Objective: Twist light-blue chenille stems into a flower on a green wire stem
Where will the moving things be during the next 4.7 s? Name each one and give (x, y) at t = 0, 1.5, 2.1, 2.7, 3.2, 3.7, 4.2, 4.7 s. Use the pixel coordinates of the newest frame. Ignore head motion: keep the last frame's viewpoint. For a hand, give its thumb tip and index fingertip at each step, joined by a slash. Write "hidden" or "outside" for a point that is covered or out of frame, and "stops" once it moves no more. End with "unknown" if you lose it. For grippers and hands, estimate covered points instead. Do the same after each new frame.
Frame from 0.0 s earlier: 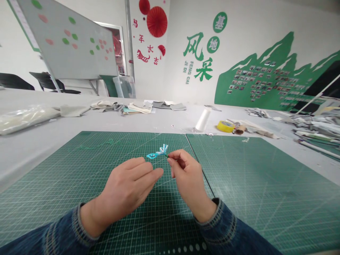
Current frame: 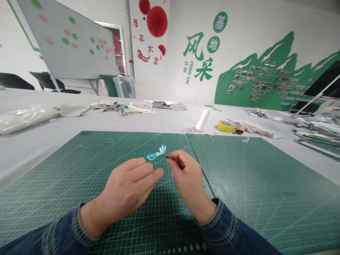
light-blue chenille flower on green wire stem: (160, 153) (160, 154) (150, 169) (160, 153) (159, 155) (151, 167) (144, 174) (164, 150)
left hand: (157, 176)/(164, 173) (157, 168)/(160, 169) (150, 160)/(152, 162) (156, 166)/(156, 167) (155, 167)/(159, 166) (149, 160)/(153, 160) (147, 159)/(148, 162) (158, 162)/(158, 163)
right hand: (171, 159)/(167, 161) (170, 159)/(165, 158) (163, 168)/(156, 171) (166, 161)/(165, 160) (169, 160)/(163, 161) (164, 167)/(156, 168) (158, 171)/(148, 175) (168, 158)/(168, 156)

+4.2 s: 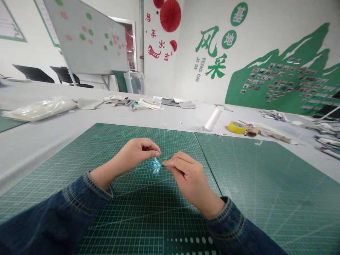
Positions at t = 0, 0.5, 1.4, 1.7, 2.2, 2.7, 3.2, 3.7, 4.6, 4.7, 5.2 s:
light-blue chenille flower on green wire stem: (156, 166) (176, 145) (173, 149) (174, 148) (169, 151) (160, 163) (162, 156) (175, 145) (169, 150) (168, 151) (156, 168)
left hand: (159, 152)/(159, 156) (170, 156)/(170, 157) (168, 152)/(166, 161) (168, 156)/(168, 159) (168, 164)/(172, 161) (163, 154)/(163, 156) (162, 157)/(163, 159) (170, 159)/(175, 160) (167, 164)/(169, 163) (166, 162)/(168, 160) (163, 154)/(163, 155)
right hand: (170, 164)/(161, 167) (180, 153)/(180, 151) (175, 157)/(174, 153) (178, 155)/(177, 152) (181, 155)/(176, 158) (174, 162)/(165, 167) (172, 160)/(170, 162) (182, 152)/(181, 154) (179, 156)/(174, 161) (178, 157)/(172, 161) (170, 166)/(165, 170)

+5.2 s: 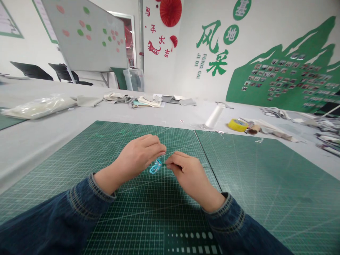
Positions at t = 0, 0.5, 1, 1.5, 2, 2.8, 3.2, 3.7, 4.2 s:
light-blue chenille flower on green wire stem: (157, 166) (163, 155) (173, 146) (169, 149) (169, 150) (160, 161) (153, 169) (172, 145) (167, 143)
left hand: (164, 152)/(164, 152) (162, 148)/(163, 153) (171, 160)/(174, 161) (170, 162)/(171, 161) (169, 167)/(167, 172) (162, 153)/(161, 155) (158, 159)/(157, 163) (174, 154)/(173, 155) (172, 149)/(166, 153)
right hand: (171, 163)/(166, 168) (172, 158)/(171, 159) (179, 152)/(180, 155) (181, 155)/(176, 160) (180, 155)/(174, 160) (172, 162)/(166, 168) (167, 167)/(159, 173) (178, 153)/(181, 156) (174, 155)/(174, 157)

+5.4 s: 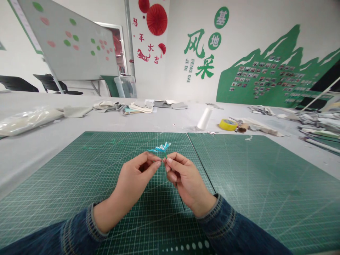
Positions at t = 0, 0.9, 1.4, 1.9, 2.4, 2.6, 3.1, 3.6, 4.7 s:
light-blue chenille flower on green wire stem: (161, 149) (157, 157) (144, 176) (165, 149) (157, 157) (153, 170) (146, 172) (164, 151) (144, 178)
left hand: (161, 163)/(161, 164) (156, 167)/(158, 166) (148, 164)/(150, 167) (162, 164)/(164, 164) (157, 169)/(160, 165) (153, 163)/(157, 162) (152, 164)/(154, 167) (160, 167)/(164, 167) (150, 160)/(151, 163)
right hand: (167, 159)/(169, 164) (169, 165)/(164, 170) (160, 172)/(149, 177) (169, 158)/(170, 160) (169, 162)/(162, 165) (165, 166)/(160, 172) (159, 171)/(155, 173) (168, 159)/(170, 162) (159, 173)/(153, 181)

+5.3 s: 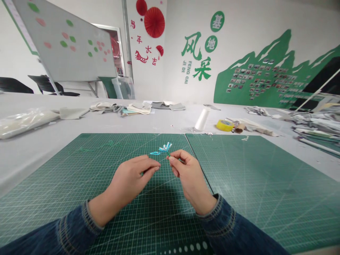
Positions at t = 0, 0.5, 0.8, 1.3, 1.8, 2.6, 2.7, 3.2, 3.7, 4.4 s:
light-blue chenille flower on green wire stem: (164, 149) (158, 165) (145, 175) (160, 151) (158, 156) (156, 154) (162, 150) (159, 153) (158, 156) (143, 173)
left hand: (157, 167)/(160, 168) (151, 168)/(155, 164) (148, 159)/(149, 161) (154, 163)/(156, 170) (154, 172)/(158, 168) (149, 158)/(151, 163) (153, 162)/(155, 166) (156, 174)/(159, 174) (155, 172)/(156, 171) (146, 157)/(148, 160)
right hand: (168, 157)/(170, 160) (163, 166)/(160, 174) (159, 172)/(155, 180) (165, 159)/(167, 161) (167, 161)/(166, 165) (163, 162)/(163, 163) (166, 157)/(167, 159) (170, 159)/(167, 164) (171, 159)/(164, 164) (155, 172)/(151, 175)

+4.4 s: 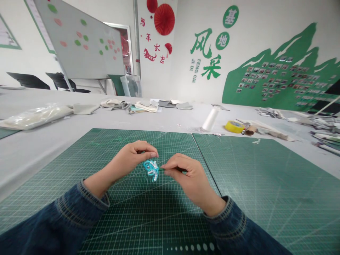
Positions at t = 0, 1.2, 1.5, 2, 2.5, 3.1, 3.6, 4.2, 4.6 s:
light-blue chenille flower on green wire stem: (152, 169) (161, 165) (153, 172) (173, 147) (162, 156) (168, 151) (169, 151) (157, 168) (155, 166)
left hand: (156, 153)/(157, 157) (157, 160)/(162, 157) (157, 155)/(157, 158) (168, 167)/(172, 171) (159, 163)/(164, 161) (163, 164)/(164, 169) (170, 170)/(174, 171) (156, 160)/(160, 158) (157, 156)/(158, 160)
right hand: (165, 169)/(161, 172) (173, 163)/(168, 169) (167, 170)/(163, 177) (178, 155)/(179, 157) (174, 163)/(168, 166) (175, 159)/(175, 160) (177, 158)/(176, 159) (170, 166)/(165, 172) (164, 171)/(166, 174)

